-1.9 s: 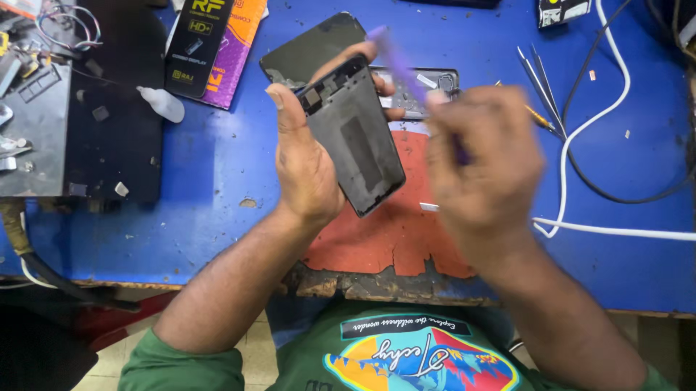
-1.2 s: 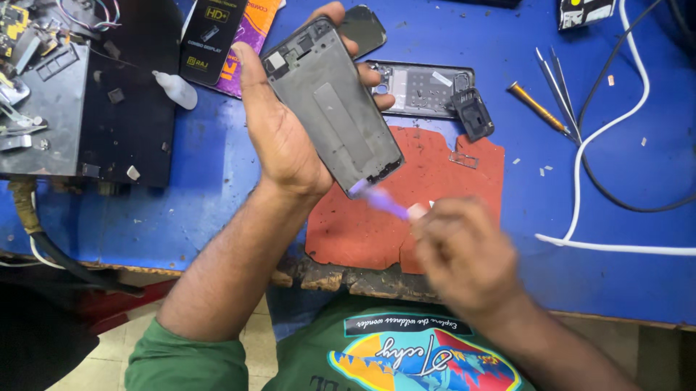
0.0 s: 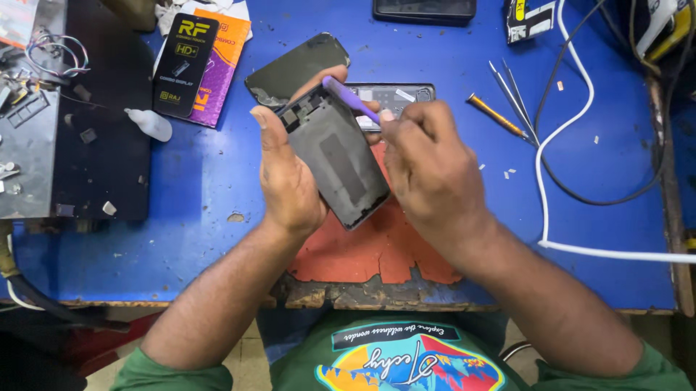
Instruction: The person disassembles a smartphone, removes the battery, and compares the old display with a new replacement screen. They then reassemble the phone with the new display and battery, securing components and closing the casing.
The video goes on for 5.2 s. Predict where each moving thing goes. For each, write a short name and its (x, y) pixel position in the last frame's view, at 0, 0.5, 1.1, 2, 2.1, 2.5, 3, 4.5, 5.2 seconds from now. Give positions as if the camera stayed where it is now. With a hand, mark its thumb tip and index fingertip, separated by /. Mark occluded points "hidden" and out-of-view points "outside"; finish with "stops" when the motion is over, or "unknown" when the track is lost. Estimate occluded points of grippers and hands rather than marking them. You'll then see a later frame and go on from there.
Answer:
smartphone chassis without screen: (335, 159) (279, 123) (369, 195) (416, 118) (412, 119) (396, 137) (389, 153) (341, 120) (334, 112)
purple toothbrush: (370, 113) (449, 170) (446, 198) stops
replacement display with blue backing: (183, 65) (183, 65) (183, 65) (173, 25) (165, 19) outside (391, 70) (463, 65) (414, 125)
left hand: (250, 116)/(332, 77) (149, 86)/(260, 38) (307, 111)/(386, 109) (176, 54)/(165, 42) (172, 43)/(165, 38) (192, 17)/(190, 8) (346, 105)/(361, 94) (383, 136)/(367, 96) (379, 140)/(354, 88)
right hand: (381, 140)/(381, 127) (460, 189)/(464, 179) (405, 224)/(385, 210) (434, 108)/(426, 97) (431, 111)/(424, 103) (417, 122)/(402, 109) (406, 135)/(392, 130) (439, 115)/(454, 83) (405, 147)/(423, 125)

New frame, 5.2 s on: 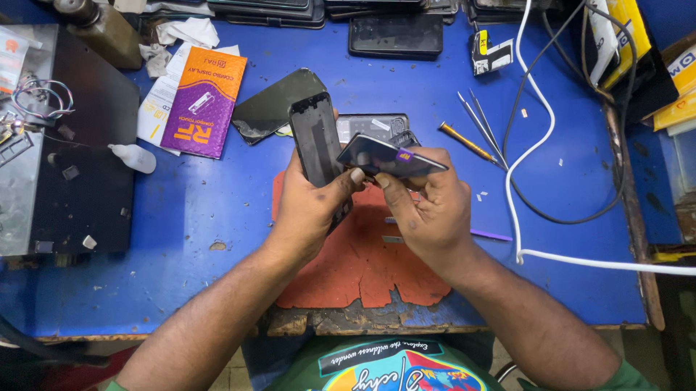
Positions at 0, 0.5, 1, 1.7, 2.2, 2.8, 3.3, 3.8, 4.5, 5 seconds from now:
smartphone chassis without screen: (318, 147) (322, 147) (325, 146) (327, 148) (300, 151) (294, 136) (312, 148) stops
replacement display with blue backing: (391, 159) (418, 126) (415, 130) (403, 142) (414, 119) (411, 124) (369, 140) (358, 149) (357, 152) (410, 130)
left hand: (360, 172)/(336, 124) (362, 177)/(341, 136) (365, 182)/(347, 144) (366, 185)/(344, 128) (275, 140)/(323, 127) (257, 156)/(290, 94) (304, 199)/(301, 101) (321, 199)/(310, 105) (302, 181)/(315, 106) (352, 182)/(330, 130)
right hand: (384, 178)/(401, 157) (397, 167)/(414, 131) (393, 173)/(411, 130) (389, 180)/(404, 143) (431, 140)/(417, 114) (430, 175)/(432, 104) (385, 213)/(399, 129) (378, 214)/(388, 130) (381, 213)/(395, 127) (452, 160)/(426, 125)

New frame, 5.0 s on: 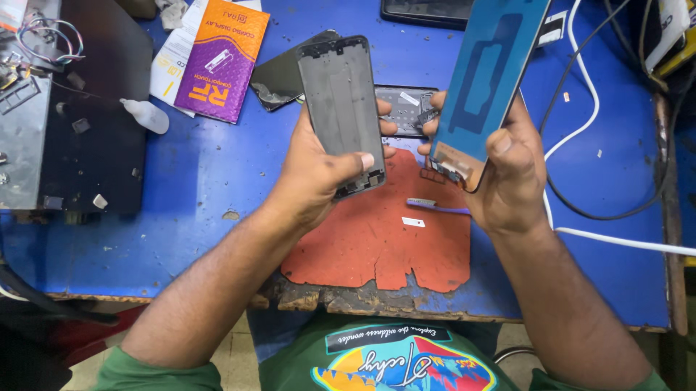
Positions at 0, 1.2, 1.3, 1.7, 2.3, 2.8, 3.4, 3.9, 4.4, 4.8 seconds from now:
smartphone chassis without screen: (341, 115) (317, 104) (313, 102) (312, 101) (323, 106) (336, 114) (353, 146) (370, 166) stops
replacement display with blue backing: (487, 85) (484, 85) (473, 87) (453, 88) (436, 101) (424, 110) (413, 107) stops
small metal blade: (413, 222) (413, 222) (413, 222) (413, 222) (413, 222) (413, 222) (414, 176) (414, 125) (384, 104) (381, 104)
left hand: (379, 151)/(358, 92) (359, 139)/(350, 89) (354, 131)/(345, 85) (294, 76)/(335, 80) (346, 109)/(356, 101) (292, 86)/(364, 91) (303, 99)/(360, 65) (326, 105)/(391, 86) (331, 105)/(394, 113) (328, 105)/(389, 89)
right hand: (497, 133)/(466, 93) (483, 137)/(447, 85) (484, 137)/(448, 84) (489, 126)/(445, 85) (461, 123)/(443, 97) (445, 128)/(461, 91) (423, 235)/(429, 227) (432, 138)/(434, 124) (403, 108)/(402, 105) (401, 109)/(403, 107)

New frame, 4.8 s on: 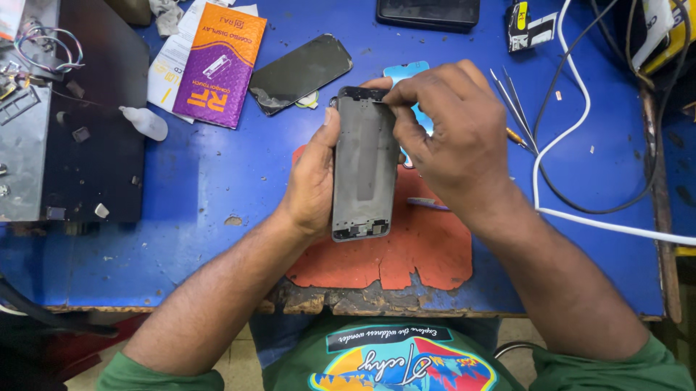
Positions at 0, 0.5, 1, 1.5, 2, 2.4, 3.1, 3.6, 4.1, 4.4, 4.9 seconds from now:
smartphone chassis without screen: (364, 163) (360, 163) (350, 152) (339, 139) (352, 148) (349, 161) (339, 137) (314, 122) (322, 129) (326, 140) (322, 144)
small metal blade: (380, 102) (374, 123) (358, 172) (386, 161) (393, 143) (340, 106) (322, 198) (372, 207) (367, 185) (364, 170) (365, 176)
left hand: (326, 104)/(386, 88) (324, 103)/(379, 87) (307, 91)/(366, 70) (283, 79)/(348, 55) (299, 89)/(362, 63) (312, 95)/(375, 69) (281, 77)/(346, 48) (249, 63)/(308, 35) (252, 79)/(314, 44) (262, 116)/(307, 61) (265, 144)/(297, 74)
right hand: (398, 107)/(400, 105) (387, 126)/(385, 113) (377, 183)/(368, 168) (400, 166)/(397, 157) (405, 149)/(404, 138) (360, 108)/(357, 104) (351, 205)/(342, 193) (385, 223)/(377, 206) (439, 236)/(427, 215) (379, 183)/(376, 170) (375, 187)/(374, 174)

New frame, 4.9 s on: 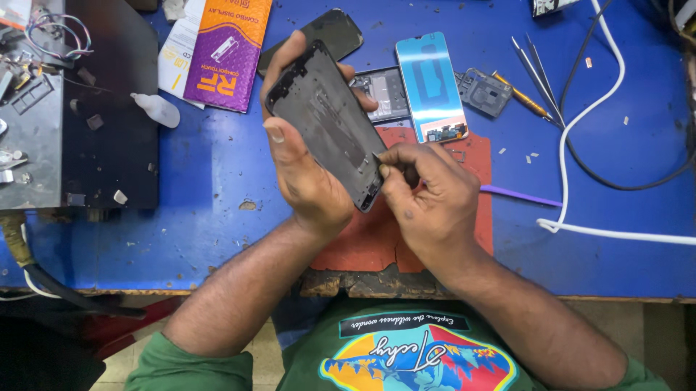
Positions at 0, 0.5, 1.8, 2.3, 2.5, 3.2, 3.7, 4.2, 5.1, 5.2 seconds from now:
smartphone chassis without screen: (328, 126) (327, 124) (342, 125) (330, 125) (328, 127) (330, 126) (337, 129) (327, 113) (355, 133) (344, 124)
purple toothbrush: (496, 190) (496, 190) (496, 190) (496, 190) (496, 190) (496, 190) (496, 190) (496, 190) (391, 144) (385, 211)
small metal blade: (377, 159) (361, 182) hidden (381, 158) (377, 163) (356, 199) hidden hidden (427, 233) (427, 233)
left hand: (266, 128)/(300, 50) (262, 132)/(294, 54) (265, 95)/(324, 43) (263, 115)/(301, 53) (262, 116)/(302, 54) (261, 114)/(302, 54) (259, 94)/(319, 42) (265, 79)/(322, 36) (291, 76)/(361, 46) (276, 67)/(352, 39)
right hand: (388, 169)/(387, 156) (375, 189)/(371, 174) (458, 202)/(454, 190) (394, 166)/(391, 155) (390, 172)/(387, 162) (375, 207)/(370, 193) (450, 218)/(439, 204) (355, 249)/(348, 197) (395, 138)/(413, 145) (392, 218)/(395, 206)

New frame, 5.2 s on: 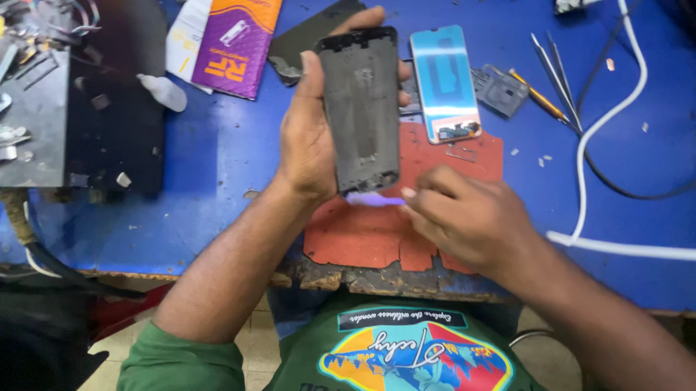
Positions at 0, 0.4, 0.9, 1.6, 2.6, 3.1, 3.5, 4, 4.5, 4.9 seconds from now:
smartphone chassis without screen: (362, 111) (358, 111) (385, 135) (359, 112) (320, 93) (318, 93) (313, 89) (315, 65) (202, 11) (259, 40)
purple toothbrush: (400, 201) (419, 160) (390, 105) (424, 187) (478, 166) (496, 184) stops
replacement display with blue backing: (445, 84) (445, 84) (445, 84) (445, 84) (445, 84) (445, 84) (444, 77) (469, 48) (410, 105) (442, 93)
left hand: (297, 49)/(374, 23) (294, 44)/(371, 19) (331, 79)/(404, 42) (298, 55)/(372, 28) (236, 32)/(329, 33) (237, 35)/(329, 23) (235, 38)/outside (379, 103)/outside (292, 1)/outside (318, 42)/outside
right hand: (406, 210)/(409, 198) (425, 160)/(452, 165) (396, 121)/(427, 117) (430, 192)/(449, 194) (479, 176)/(498, 171) (476, 106)/(494, 100) (453, 101)/(486, 67) (479, 113)/(475, 84) (449, 158)/(432, 132) (469, 154)/(449, 117)

